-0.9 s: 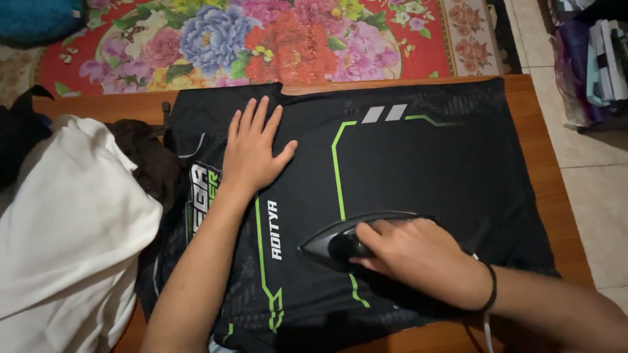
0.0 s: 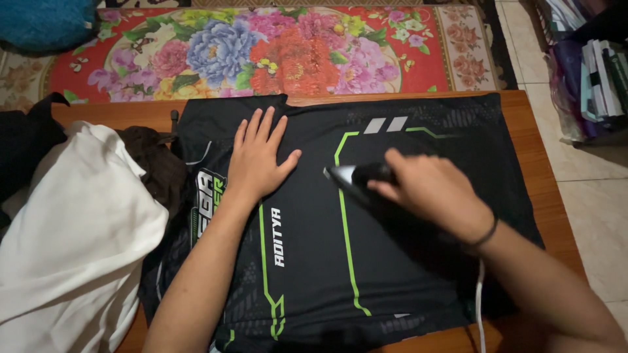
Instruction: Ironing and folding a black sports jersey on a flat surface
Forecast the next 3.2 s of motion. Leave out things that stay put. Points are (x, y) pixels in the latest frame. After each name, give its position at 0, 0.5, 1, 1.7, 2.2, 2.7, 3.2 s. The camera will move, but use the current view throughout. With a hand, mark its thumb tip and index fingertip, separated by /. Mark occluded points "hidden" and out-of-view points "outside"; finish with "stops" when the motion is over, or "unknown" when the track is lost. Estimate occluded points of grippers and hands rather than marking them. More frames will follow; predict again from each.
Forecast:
black and silver clothes iron: (387, 191) (424, 188) (434, 171) (383, 154) (362, 223) (372, 184) (408, 180)
right hand: (379, 191)/(395, 174) (418, 179)/(446, 168) (428, 166)/(455, 156) (376, 145)/(397, 130) (361, 233)/(369, 207) (367, 180)/(384, 158) (398, 173)/(428, 161)

